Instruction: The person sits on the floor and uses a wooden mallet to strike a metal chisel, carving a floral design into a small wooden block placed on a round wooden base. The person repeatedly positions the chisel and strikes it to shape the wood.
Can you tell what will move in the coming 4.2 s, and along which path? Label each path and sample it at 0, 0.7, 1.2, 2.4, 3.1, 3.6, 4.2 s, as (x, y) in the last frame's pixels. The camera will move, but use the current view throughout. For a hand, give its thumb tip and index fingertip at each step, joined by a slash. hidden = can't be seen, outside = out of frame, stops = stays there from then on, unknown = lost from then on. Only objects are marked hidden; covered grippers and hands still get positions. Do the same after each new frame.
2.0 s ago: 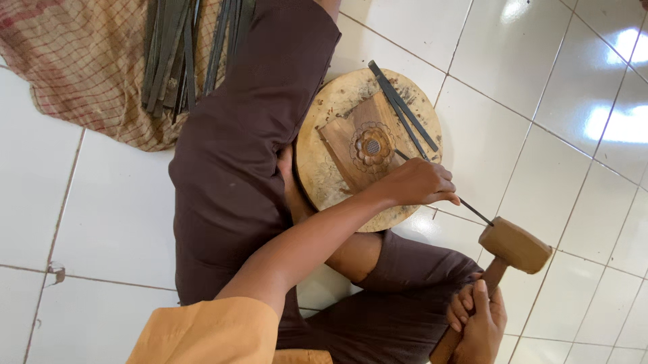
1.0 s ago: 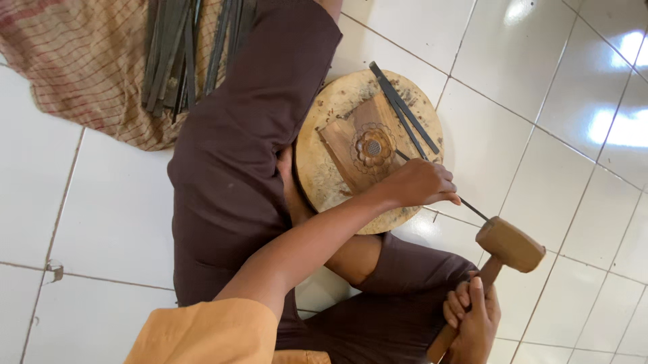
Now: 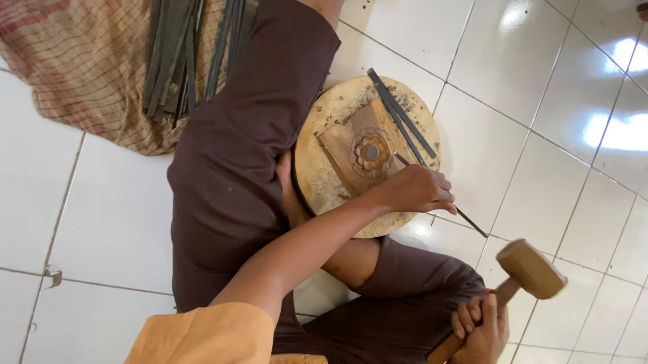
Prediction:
wooden mallet: (512, 285) (512, 282) (508, 267) (504, 249) (506, 243) (506, 261) (507, 259)
thin metal chisel: (440, 195) (443, 193) (445, 190) (443, 180) (443, 172) (444, 190) (445, 187)
left hand: (456, 211)/(443, 205) (457, 210)/(447, 204) (457, 205)/(445, 197) (454, 191)/(449, 185) (450, 182)/(457, 180) (453, 203)/(445, 198) (458, 200)/(458, 196)
right hand: (492, 296)/(483, 292) (487, 294)/(480, 293) (489, 288)/(482, 284) (486, 269)/(479, 269) (483, 263)/(477, 264) (484, 275)/(478, 273) (485, 273)/(476, 274)

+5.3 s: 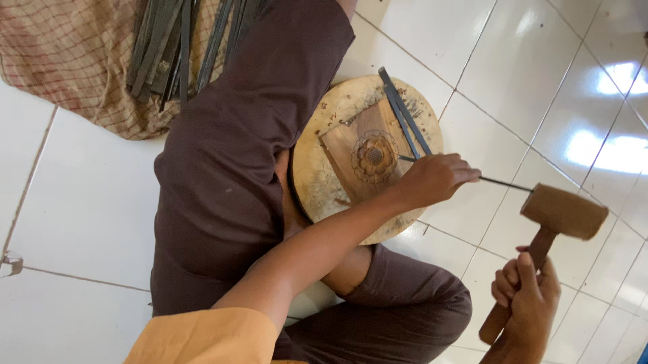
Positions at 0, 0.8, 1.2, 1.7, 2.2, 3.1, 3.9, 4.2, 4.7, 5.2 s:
wooden mallet: (548, 235) (555, 204) (577, 218) (565, 222) (565, 223) (569, 212) (568, 211) (565, 222) (555, 227) (551, 230)
thin metal chisel: (466, 175) (460, 160) (463, 175) (464, 173) (468, 170) (466, 168) (460, 164) (462, 172) stops
left hand: (471, 180)/(477, 175) (446, 164)/(474, 154) (452, 172)/(480, 169) (448, 171)/(479, 169) (448, 168)/(484, 166) (450, 168)/(480, 158) (454, 165)/(474, 153) (447, 171)/(476, 165) (449, 174)/(481, 172) (447, 172)/(479, 170)
right hand: (528, 251)/(520, 254) (537, 227)/(528, 226) (555, 237)/(547, 240) (546, 243)/(538, 242) (546, 247)/(539, 244) (549, 234)/(539, 229) (549, 230)/(538, 222) (547, 244)/(537, 236) (540, 252)/(532, 242) (535, 255)/(526, 245)

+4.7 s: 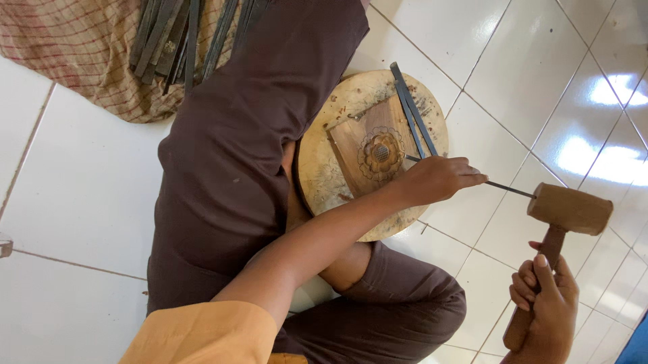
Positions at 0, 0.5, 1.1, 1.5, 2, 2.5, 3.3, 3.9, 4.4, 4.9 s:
wooden mallet: (556, 233) (553, 235) (554, 230) (555, 230) (560, 240) (549, 232) (542, 216) (531, 237) (534, 234) (540, 237)
thin metal chisel: (470, 177) (468, 175) (466, 168) (467, 176) (468, 175) (468, 173) (464, 163) (462, 172) stops
left hand: (452, 174)/(485, 175) (450, 172)/(483, 172) (449, 170)/(481, 166) (456, 176)/(483, 176) (456, 175)/(482, 175) (449, 171)/(482, 169) (447, 166)/(479, 162) (459, 175)/(478, 172) (459, 176)/(477, 175) (463, 181)/(477, 177)
right hand: (540, 256)/(532, 246) (535, 259)/(526, 249) (533, 252)/(524, 242) (535, 251)/(527, 243) (541, 261)/(534, 250) (534, 253)/(527, 244) (524, 241)/(516, 232) (516, 253)/(507, 247) (518, 252)/(510, 244) (522, 255)/(514, 247)

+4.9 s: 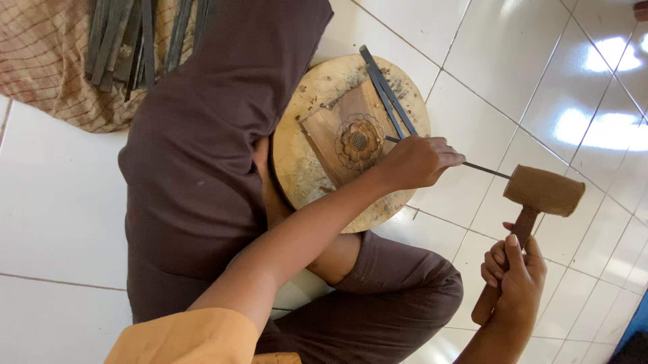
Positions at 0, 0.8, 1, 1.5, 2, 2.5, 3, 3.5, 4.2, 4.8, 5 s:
wooden mallet: (529, 214) (531, 216) (533, 211) (551, 201) (541, 183) (538, 183) (540, 206) (538, 193) (569, 160) (561, 157) (539, 157)
thin metal chisel: (449, 158) (449, 159) (449, 156) (451, 151) (454, 143) (450, 139) (454, 148) (453, 139) (455, 125) (452, 124) (445, 118)
left hand: (448, 164)/(462, 158) (455, 164)/(462, 158) (456, 163)/(464, 156) (440, 150)/(464, 147) (436, 144)/(466, 137) (435, 142)/(461, 132) (443, 150)/(470, 144) (440, 143)/(467, 133) (436, 136)/(468, 119) (438, 134)/(466, 116) (437, 132)/(457, 113)
right hand: (511, 234)/(503, 226) (517, 238)/(508, 228) (516, 236)/(510, 225) (530, 220)/(521, 209) (528, 203)/(519, 194) (524, 210)/(516, 196) (523, 227)/(515, 217) (526, 213)/(519, 203) (546, 188)/(538, 173) (542, 185)/(535, 171) (528, 187)/(520, 170)

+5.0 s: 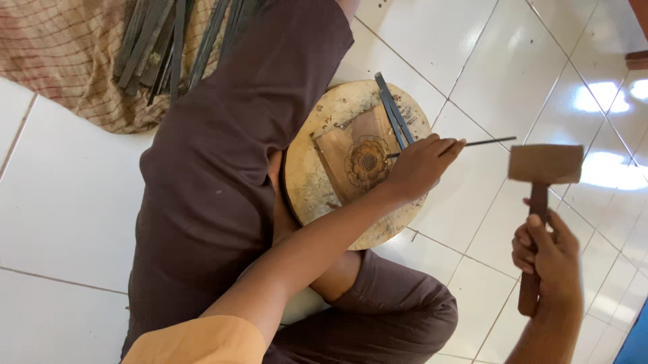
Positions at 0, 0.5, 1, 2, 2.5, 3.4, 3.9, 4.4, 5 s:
wooden mallet: (540, 191) (548, 260) (481, 307) (471, 307) (473, 310) (478, 313) (475, 307) stops
thin metal chisel: (452, 147) (443, 184) (392, 180) (348, 184) (348, 184) (375, 208) (346, 194) (400, 251) (409, 253)
wooden block with carved flower: (359, 159) (359, 159) (353, 151) (361, 147) (367, 144) (377, 152) (368, 143) stops
thin metal chisel: (396, 131) (396, 131) (391, 155) (417, 160) stops
left hand: (442, 159)/(463, 142) (451, 200)/(461, 189) (397, 195)/(400, 176) (362, 202)/(363, 177) (363, 204)/(374, 198) (396, 237)/(390, 182) (367, 214)/(372, 173) (410, 286)/(381, 251) (416, 284)/(388, 251)
right hand: (528, 219)/(521, 202) (531, 275)/(522, 259) (472, 327)/(463, 306) (464, 324)/(454, 304) (464, 327)/(456, 308) (470, 329)/(462, 311) (468, 326)/(459, 307) (468, 327)/(460, 310) (465, 323)/(457, 305)

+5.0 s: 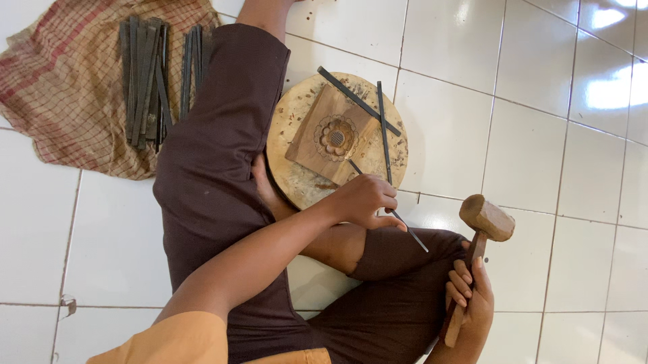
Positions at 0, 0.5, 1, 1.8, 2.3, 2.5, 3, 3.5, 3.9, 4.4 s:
wooden mallet: (479, 241) (480, 243) (477, 266) (475, 295) (450, 283) (450, 282) (452, 283) (448, 278) stops
right hand: (477, 260)/(465, 246) (475, 259)/(462, 246) (469, 282)/(458, 272) (453, 312)/(451, 294) (426, 307)/(426, 286) (429, 306)/(427, 286) (435, 307)/(431, 288) (425, 305)/(425, 282) (427, 306)/(426, 283) (427, 302)/(421, 282)

